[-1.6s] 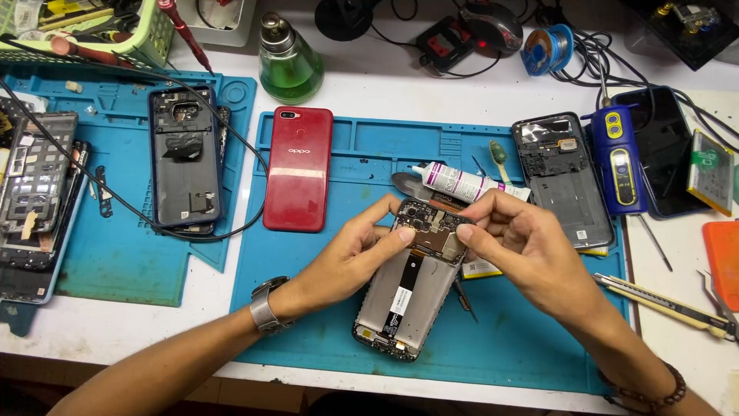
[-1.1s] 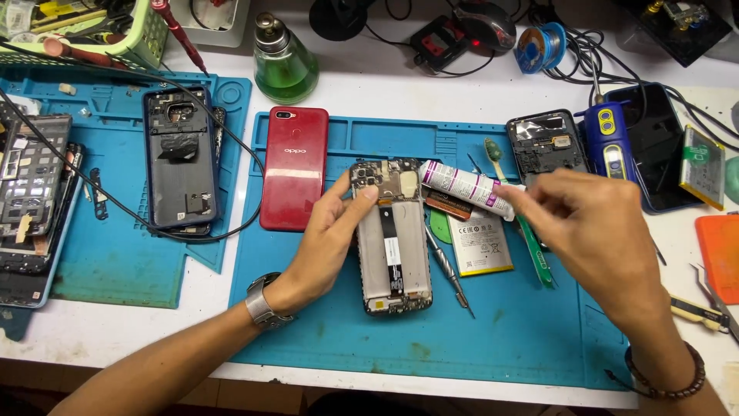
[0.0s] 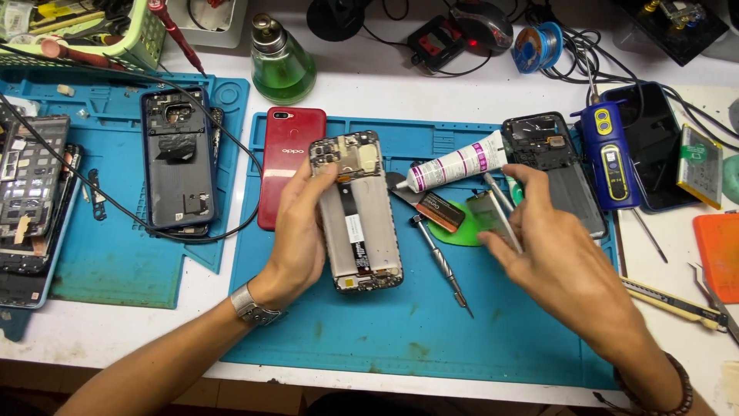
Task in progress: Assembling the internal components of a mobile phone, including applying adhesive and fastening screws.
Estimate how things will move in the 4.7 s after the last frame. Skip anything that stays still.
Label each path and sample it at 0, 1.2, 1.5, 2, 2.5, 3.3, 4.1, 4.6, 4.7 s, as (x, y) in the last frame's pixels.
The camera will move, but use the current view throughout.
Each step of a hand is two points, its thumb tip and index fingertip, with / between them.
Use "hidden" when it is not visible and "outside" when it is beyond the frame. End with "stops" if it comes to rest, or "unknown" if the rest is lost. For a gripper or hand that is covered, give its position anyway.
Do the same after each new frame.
open phone chassis: (356, 211) (402, 256) (381, 311) stops
white phone battery with yellow edges: (494, 222) (393, 273) (372, 314) stops
white and purple glue tube: (455, 164) (455, 164) (446, 174) (458, 156) (365, 193) (394, 199) (406, 223) stops
small black glue cap: hidden hidden hidden (429, 167) (434, 167) (470, 182) (482, 199) stops
left hand: (333, 168)/(347, 143) (396, 263)/(409, 185) (381, 309)/(420, 277) (401, 242)/(422, 214) (389, 205)/(398, 196) (392, 217)/(403, 168) (414, 245)/(432, 188) stops
right hand: (483, 238)/(509, 172) (468, 211)/(483, 187) (472, 200)/(441, 159) (468, 189)/(484, 155) (434, 187)/(434, 156) (470, 189)/(465, 175) (487, 204)/(483, 194) stops

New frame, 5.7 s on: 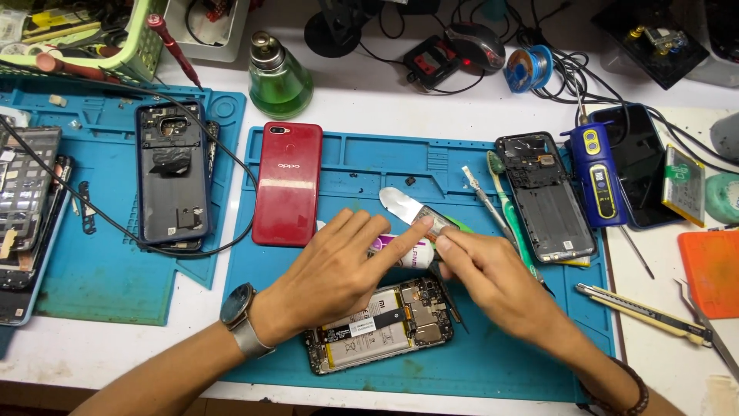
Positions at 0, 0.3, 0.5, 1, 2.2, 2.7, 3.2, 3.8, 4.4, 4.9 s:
open phone chassis: (379, 325) (379, 325) (379, 325) (379, 325) (397, 260) (391, 254) (384, 224) (388, 216) (383, 193) (380, 198)
white phone battery with yellow edges: (365, 329) (365, 329) (365, 329) (365, 329) (395, 273) (389, 267) (380, 236) (388, 230) (382, 207) (380, 207)
white and purple glue tube: (396, 248) (393, 245) (391, 240) (437, 150) (459, 135) stops
small black glue cap: hidden hidden hidden (465, 187) (430, 159) stops
black speaker cover piece: (533, 161) (533, 161) (533, 161) (533, 161) (531, 165) (532, 163) (450, 215) (466, 204) (429, 217) (412, 239)
left hand: (381, 247)/(424, 217) (381, 242)/(424, 213) (390, 241)/(422, 208) (407, 277)/(404, 232) (383, 229)/(375, 227) (379, 224)/(381, 218) (371, 219)/(370, 194) (379, 235)/(368, 190) (380, 249)/(363, 168) (374, 245)/(362, 171)
right hand: (441, 241)/(450, 279) (435, 246)/(444, 270) (436, 250)/(446, 251) (478, 205)/(458, 204) (555, 176)/(551, 163) (541, 176)/(542, 156) (464, 230)/(474, 223) (473, 222)/(497, 201) (446, 245)/(429, 234) (429, 266)/(404, 259)

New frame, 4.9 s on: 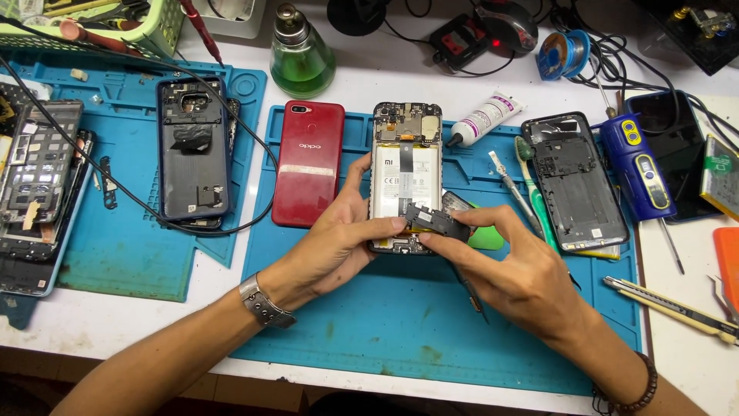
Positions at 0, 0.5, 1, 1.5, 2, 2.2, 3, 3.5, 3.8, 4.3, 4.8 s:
open phone chassis: (406, 178) (402, 177) (406, 174) (421, 181) (420, 175) (414, 171) (417, 171) (416, 175) (415, 176) (404, 155) (417, 182)
white phone battery with yellow edges: (406, 187) (402, 187) (405, 186) (419, 196) (419, 188) (414, 182) (416, 182) (415, 183) (415, 184) (404, 167) (416, 189)
black speaker cover piece: (438, 222) (428, 230) (433, 228) (487, 242) (450, 203) (446, 204) (415, 245) (409, 243) (410, 243) (411, 227) (413, 245)
left hand: (401, 225)/(387, 150) (398, 227)/(381, 151) (394, 214)/(384, 148) (396, 212)/(397, 155) (412, 226)/(395, 148) (408, 215)/(390, 146) (396, 248)/(396, 151) (390, 243)/(398, 154) (393, 244)/(398, 150) (392, 228)/(377, 131) (399, 246)/(404, 157)
right hand: (455, 250)/(430, 241) (447, 247)/(423, 245) (466, 249)/(439, 236) (470, 250)/(488, 242) (466, 226)/(453, 194) (464, 225)/(453, 207) (445, 251)/(405, 247) (436, 260)/(441, 243) (441, 258)/(442, 250) (454, 237)/(458, 215) (441, 258)/(440, 254)

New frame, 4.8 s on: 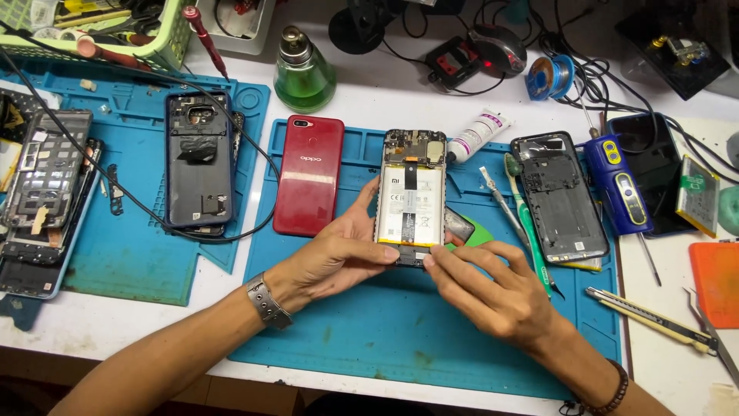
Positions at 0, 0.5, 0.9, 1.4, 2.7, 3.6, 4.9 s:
open phone chassis: (412, 199) (409, 189) (415, 188) (417, 189) (416, 193) (410, 190) (388, 168)
white phone battery with yellow edges: (411, 206) (408, 199) (414, 203) (416, 201) (414, 206) (409, 202) (391, 182)
black speaker cover piece: (408, 257) (405, 254) (423, 255) (434, 249) (406, 257) (403, 252) (404, 230)
silver precision screwdriver: (460, 286) (460, 286) (460, 286) (460, 286) hidden hidden (470, 264)
left hand: (394, 258)/(401, 173) (394, 256)/(392, 162) (399, 232)/(395, 166) (396, 229)/(398, 166) (385, 258)/(397, 172) (391, 254)/(393, 168) (390, 235)/(361, 150)
right hand: (433, 270)/(433, 265) (428, 266)/(423, 252) (439, 268)/(425, 251) (460, 259)/(447, 250) (435, 273)/(434, 264) (430, 269)/(424, 255) (461, 274)/(455, 261)

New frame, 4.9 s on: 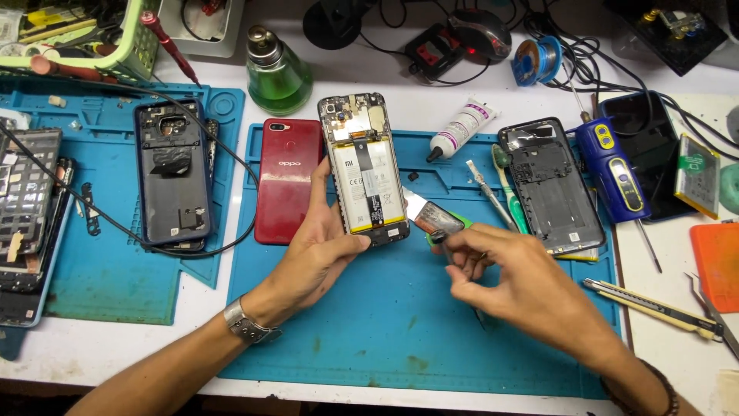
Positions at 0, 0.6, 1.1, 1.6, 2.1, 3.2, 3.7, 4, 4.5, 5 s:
open phone chassis: (363, 170) (401, 197) (406, 205) (398, 202) stops
white phone battery with yellow edges: (367, 184) (401, 208) (406, 214) (400, 212) stops
black speaker cover piece: (382, 235) (420, 257) stops
silver precision screwdriver: (455, 266) (624, 140) (619, 142) (499, 200) (477, 213) (488, 225) (459, 239) (460, 241) (464, 242) (458, 237)
left hand: (369, 241)/(334, 151) (400, 257)/(369, 166) (394, 246)/(381, 170) (411, 262)/(413, 237) (406, 257)/(407, 246) (403, 253)/(400, 248) (392, 279)/(413, 278) (404, 285)/(414, 285) (416, 296)/(415, 302) (420, 299)/(416, 299)
right hand: (446, 276)/(440, 262) (625, 133)/(628, 129) (615, 136)/(623, 131) (511, 193)/(508, 183) (490, 207)/(488, 201) (485, 233)/(522, 195) (465, 253)/(480, 239) (466, 251)/(481, 241) (458, 254)/(487, 236) (467, 245)/(482, 230)

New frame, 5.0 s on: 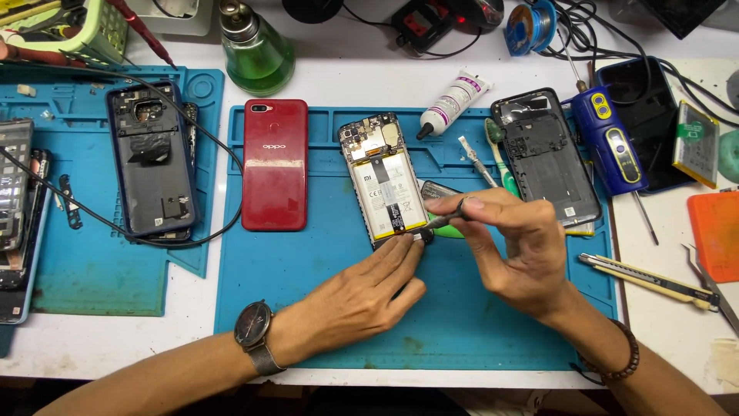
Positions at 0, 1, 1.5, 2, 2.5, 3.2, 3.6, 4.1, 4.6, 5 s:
black speaker cover piece: (415, 237) (415, 237) (415, 237) (415, 237) (415, 237) (405, 241) (403, 226) (407, 241) (404, 234) (410, 235)
silver precision screwdriver: (447, 217) (464, 212) (473, 209) (447, 243) (478, 225) (481, 239) (448, 262) (450, 305) (452, 293) (509, 196)
left hand: (411, 282)/(407, 282) (385, 234)/(383, 223) (396, 263)/(402, 202) (392, 253)/(402, 222) (393, 255)/(396, 225) (390, 252)/(394, 227) (392, 244)/(390, 222) (396, 262)/(394, 237) (394, 251)/(392, 228) (400, 255)/(399, 233)
right hand: (458, 225)/(472, 208) (446, 230)/(441, 186) (469, 217)/(454, 190) (442, 253)/(425, 212) (448, 218)/(441, 212) (438, 226)/(428, 209) (415, 254)/(424, 230) (423, 263)/(423, 248) (421, 252)/(422, 235) (516, 202)/(472, 197)

